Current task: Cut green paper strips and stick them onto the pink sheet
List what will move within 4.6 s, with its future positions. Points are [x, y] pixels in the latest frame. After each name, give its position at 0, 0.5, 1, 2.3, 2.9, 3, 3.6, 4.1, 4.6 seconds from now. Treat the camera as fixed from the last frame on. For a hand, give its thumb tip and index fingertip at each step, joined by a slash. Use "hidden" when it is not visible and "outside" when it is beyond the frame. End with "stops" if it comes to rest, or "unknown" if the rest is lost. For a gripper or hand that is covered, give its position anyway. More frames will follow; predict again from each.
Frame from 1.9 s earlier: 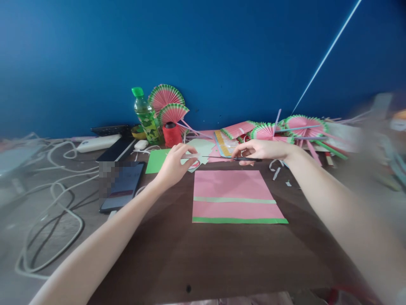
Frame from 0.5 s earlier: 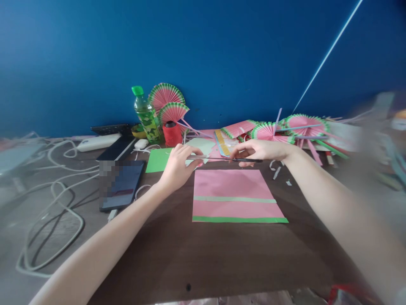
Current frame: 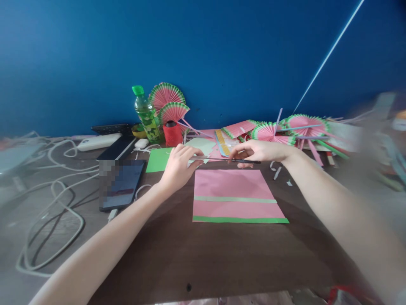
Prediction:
black-handled scissors: [234, 160] [234, 160] [234, 160] [243, 162] [250, 147] [244, 143] [216, 147] [208, 156] [208, 156]
white tape roll: [192, 162] [192, 162] [192, 162] [199, 168] [193, 162] [192, 162] [186, 161] stops
left hand: [202, 161]/[201, 159] [202, 162]/[202, 159] [202, 161]/[201, 159] [203, 168]/[206, 171] [197, 159]/[198, 161] [199, 162]/[201, 163] [199, 165]/[202, 165] stops
right hand: [239, 168]/[227, 163] [239, 166]/[230, 163] [239, 164]/[232, 163] [244, 166]/[238, 164] [256, 148]/[246, 147] [250, 145]/[242, 143] [220, 151]/[218, 147] [224, 143]/[217, 137] [247, 142]/[242, 142]

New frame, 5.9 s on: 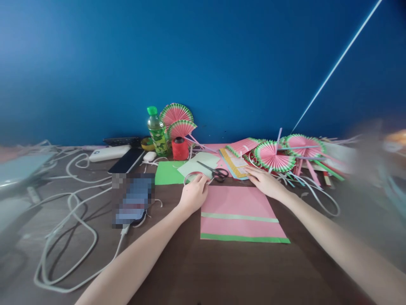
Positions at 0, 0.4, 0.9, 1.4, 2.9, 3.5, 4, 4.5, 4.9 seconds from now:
white tape roll: [193, 178] [193, 177] [194, 177] [194, 177] [194, 177] [195, 177] [195, 177] [195, 176] [202, 173]
left hand: [205, 186]/[210, 183] [205, 185]/[209, 182] [205, 184]/[209, 182] [206, 183]/[209, 182] [206, 184]/[210, 182] [206, 184]/[210, 181] [206, 184]/[210, 182] [206, 184]/[210, 181] [206, 174]/[207, 171]
right hand: [249, 176]/[241, 169] [272, 189]/[265, 181] [298, 216]/[286, 202] [340, 234]/[331, 235] [276, 180]/[277, 178] [291, 188]/[283, 183] [305, 230]/[293, 223] [299, 230]/[295, 231] [224, 171]/[220, 171]

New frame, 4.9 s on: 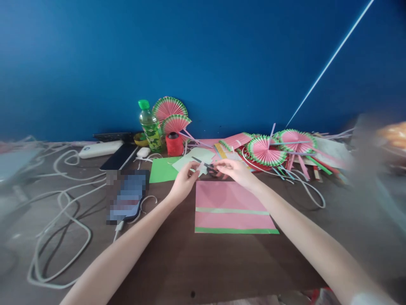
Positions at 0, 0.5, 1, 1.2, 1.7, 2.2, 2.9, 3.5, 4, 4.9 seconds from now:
white tape roll: [196, 169] [201, 169] [202, 171] [200, 169] [198, 168] [196, 165] [197, 164] [205, 172] [202, 173] [179, 177]
short piece of white tape: hidden hidden hidden hidden hidden hidden hidden hidden [218, 164] [209, 168]
left hand: [200, 171]/[201, 168] [205, 172]/[202, 167] [204, 168]/[202, 169] [203, 167]/[198, 169] [202, 171]/[200, 165] [199, 171]/[200, 159] [201, 171]/[203, 158] [202, 170]/[209, 166] [192, 169]/[199, 162] [199, 171]/[196, 175]
right hand: [217, 168]/[213, 167] [204, 164]/[206, 167] [205, 167]/[205, 170] [205, 168]/[204, 172] [204, 169]/[204, 172] [204, 170]/[202, 174] [206, 167]/[203, 169] [215, 156]/[215, 159] [232, 146]/[232, 151] [211, 161]/[216, 165]

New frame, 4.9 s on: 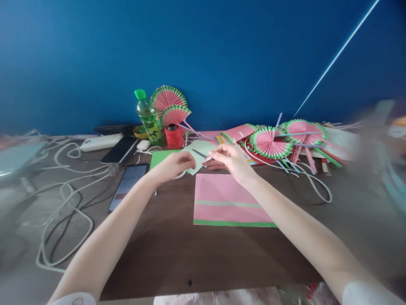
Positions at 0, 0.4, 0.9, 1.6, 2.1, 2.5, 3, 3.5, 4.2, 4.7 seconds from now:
pale green paper strip: [232, 204] [232, 204] [232, 204] [232, 204] [232, 204] [232, 204] [232, 204] [232, 204] [222, 202] [230, 197]
short piece of white tape: [206, 160] [207, 170] [211, 193] [209, 201] [209, 201] [209, 202] [208, 202] [207, 202] [208, 202] [207, 195]
left hand: [196, 164]/[194, 167] [200, 173]/[197, 177] [201, 191]/[200, 197] [201, 199]/[195, 203] [200, 200]/[196, 204] [199, 199]/[196, 204] [201, 199]/[191, 201] [200, 193]/[188, 194] [197, 198]/[186, 199] [179, 175]/[178, 176]
right hand: [209, 153]/[215, 157] [212, 164]/[219, 166] [220, 190]/[226, 194] [221, 200]/[223, 204] [221, 200]/[224, 204] [221, 200]/[224, 204] [221, 201]/[225, 204] [222, 200]/[225, 204] [226, 202]/[236, 201] [224, 190]/[232, 191]

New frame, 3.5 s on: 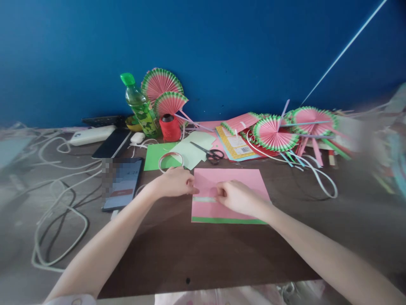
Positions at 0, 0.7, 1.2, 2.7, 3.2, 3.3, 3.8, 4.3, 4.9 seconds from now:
white tape roll: [171, 163] [171, 163] [170, 162] [195, 162] [195, 160] [194, 159] [191, 159] [186, 159] [176, 164]
pale green paper strip: [214, 200] [221, 200] [229, 195] stops
short piece of white tape: hidden hidden hidden hidden hidden hidden hidden [199, 151] [206, 156]
left hand: [197, 191]/[185, 192] [194, 196]/[183, 197] [175, 171]/[174, 172] [195, 167]/[198, 167] [193, 158]/[196, 164] [192, 159]/[195, 164] [192, 159]/[193, 165] [192, 156]/[195, 164] [185, 174]/[182, 177]
right hand: [221, 197]/[224, 201] [224, 199]/[235, 198] [223, 186]/[231, 189] [213, 152]/[214, 153] [210, 162]/[211, 165] [209, 167]/[210, 171] [211, 167]/[210, 178] [209, 167]/[205, 176] [216, 153]/[221, 155]

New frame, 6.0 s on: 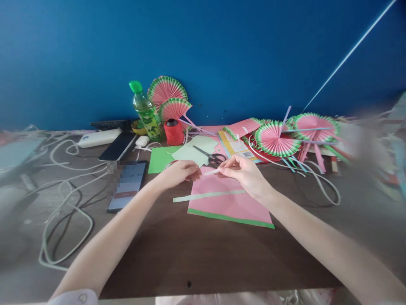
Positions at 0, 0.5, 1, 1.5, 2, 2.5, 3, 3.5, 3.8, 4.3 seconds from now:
short piece of white tape: [210, 173] [215, 180] [218, 190] [218, 193] stops
left hand: [200, 168]/[201, 177] [206, 181]/[204, 184] [206, 191]/[205, 195] [206, 193]/[207, 198] [208, 193]/[206, 197] [208, 192]/[203, 196] [207, 190]/[201, 193] [208, 194]/[201, 194] stops
right hand: [219, 169]/[227, 170] [225, 176]/[232, 177] [225, 184]/[235, 188] [226, 190]/[234, 192] stops

